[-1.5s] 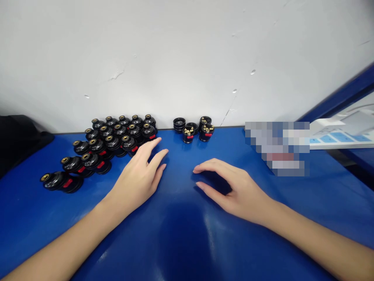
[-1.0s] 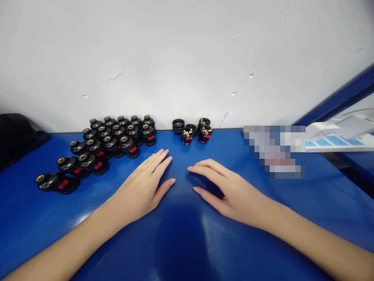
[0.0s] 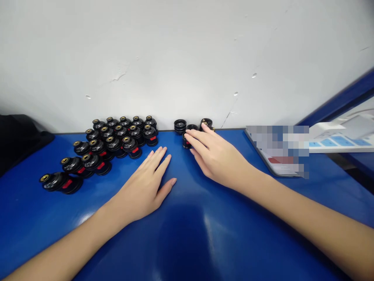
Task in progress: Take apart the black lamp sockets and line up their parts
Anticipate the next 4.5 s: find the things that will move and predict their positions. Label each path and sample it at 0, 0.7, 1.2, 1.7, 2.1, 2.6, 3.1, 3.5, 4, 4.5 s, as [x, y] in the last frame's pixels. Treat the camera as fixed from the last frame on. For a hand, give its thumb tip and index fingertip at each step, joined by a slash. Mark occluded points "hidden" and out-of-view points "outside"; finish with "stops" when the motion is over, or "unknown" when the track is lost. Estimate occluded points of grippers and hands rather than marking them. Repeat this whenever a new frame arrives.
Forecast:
black socket body with red switch and brass terminals: [188, 141] [183, 170] [183, 170] [183, 170] [183, 170] [184, 172] [186, 175] [187, 178] stops
black threaded ring: [192, 128] [192, 128] [192, 128] [192, 142] [198, 166] [197, 169] [200, 175] [200, 179] stops
left hand: [175, 180]/[174, 156] [173, 179]/[175, 156] [173, 179]/[174, 156] [173, 179]/[174, 156] [173, 180]/[175, 156] [177, 182]/[198, 167] [182, 181]/[188, 165] [187, 183]/[188, 173] [188, 188]/[189, 170] [189, 186]/[189, 173]
right hand: [194, 149]/[183, 137] [200, 163]/[183, 156] [195, 140]/[190, 137] [198, 157]/[191, 154] [203, 186]/[200, 183] [203, 180]/[192, 170] [204, 187]/[198, 168] [203, 189]/[198, 176] stops

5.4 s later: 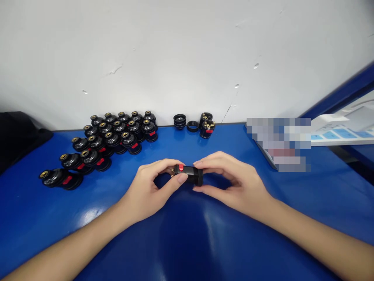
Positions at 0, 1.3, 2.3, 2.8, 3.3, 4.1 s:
left hand: [185, 173]/[186, 169] [184, 175]/[186, 160] [180, 173]/[179, 152] [190, 193]/[184, 155] [185, 182]/[180, 153] [188, 188]/[178, 150]

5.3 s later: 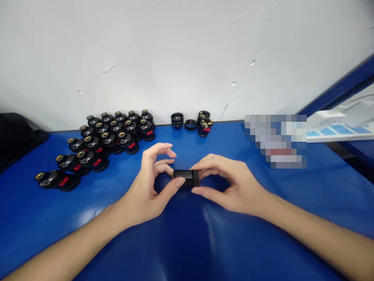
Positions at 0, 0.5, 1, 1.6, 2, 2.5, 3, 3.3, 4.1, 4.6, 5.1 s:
left hand: [180, 180]/[173, 147] [179, 191]/[175, 148] [181, 196]/[176, 148] [181, 189]/[170, 147] [180, 186]/[169, 146] [181, 186]/[172, 147] [182, 193]/[170, 148] [180, 192]/[173, 150] [177, 179]/[171, 146] [181, 190]/[173, 148] [185, 194]/[174, 148]

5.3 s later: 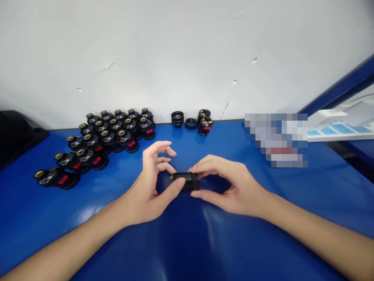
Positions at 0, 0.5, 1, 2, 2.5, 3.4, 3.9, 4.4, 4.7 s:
black socket body with red switch and brass terminals: [185, 181] [185, 180] [186, 180] [186, 179] [186, 178] [186, 176] [185, 176] [185, 173] [194, 170]
black threaded ring: [195, 181] [196, 180] [196, 179] [197, 178] [197, 178] [196, 177] [195, 177] [193, 174] [192, 173]
left hand: [181, 181]/[172, 145] [184, 196]/[176, 148] [182, 188]/[172, 150] [186, 191]/[174, 148] [187, 190]/[174, 150] [185, 186]/[168, 144] [184, 187]/[170, 149] [187, 182]/[166, 148] [179, 178]/[165, 144]
right hand: [193, 194]/[191, 175] [193, 194]/[191, 175] [194, 191]/[192, 174] [194, 191]/[192, 174] [194, 190]/[191, 173] [196, 185]/[193, 173] [194, 187]/[190, 172] [193, 182]/[190, 166] [193, 181]/[196, 162]

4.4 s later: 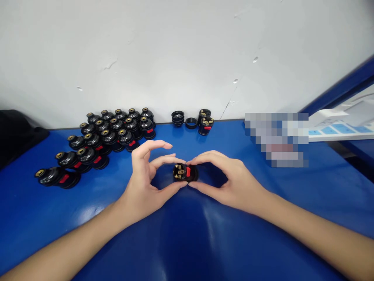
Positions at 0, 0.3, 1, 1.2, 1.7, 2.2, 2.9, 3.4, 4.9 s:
black socket body with red switch and brass terminals: [185, 173] [194, 169] [194, 169] [193, 170] [193, 169] [193, 169] [194, 169] [194, 167] [193, 173]
black threaded ring: [193, 173] [192, 172] [191, 173] [191, 173] [191, 172] [191, 172] [192, 172] [202, 168] [202, 173]
black domed socket cap: [178, 116] [178, 116] [178, 116] [178, 116] [178, 116] [172, 126] [171, 163] [177, 168] [177, 172]
left hand: [187, 182]/[166, 148] [180, 177]/[165, 143] [168, 156]/[177, 142] [170, 139]/[179, 127] [177, 124]/[180, 124] [171, 135]/[178, 138] [173, 171]/[174, 157] [178, 174]/[181, 161] [178, 177]/[183, 160]
right hand: [193, 181]/[190, 165] [193, 180]/[196, 161] [193, 179]/[195, 160] [193, 179]/[194, 161] [194, 178]/[194, 161] [194, 178]/[194, 161] [195, 178]/[195, 160] [199, 175]/[194, 163] [198, 181]/[195, 168]

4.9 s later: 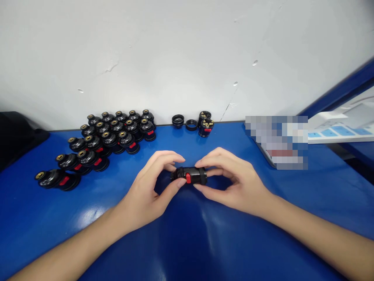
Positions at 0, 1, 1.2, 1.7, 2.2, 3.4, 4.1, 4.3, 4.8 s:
black socket body with red switch and brass terminals: [193, 176] [193, 177] [193, 178] [192, 178] [192, 178] [180, 167] [171, 151] [166, 142] [164, 126]
black threaded ring: [203, 176] [203, 177] [202, 178] [202, 178] [202, 178] [183, 170] [172, 154] [167, 145] hidden
black domed socket cap: [178, 176] [178, 176] [178, 178] [178, 177] [178, 177] [178, 164] [169, 147] [164, 137] [163, 120]
left hand: [179, 179]/[184, 162] [187, 188]/[176, 150] [186, 186]/[176, 148] [182, 181]/[174, 148] [190, 197]/[178, 152] [175, 175]/[181, 158] [170, 168]/[183, 143] [166, 158]/[173, 132] [170, 140]/[178, 113]
right hand: [199, 183]/[196, 171] [198, 186]/[195, 172] [197, 186]/[194, 173] [198, 187]/[195, 173] [198, 187]/[196, 173] [195, 184]/[192, 165] [199, 176]/[193, 168] stops

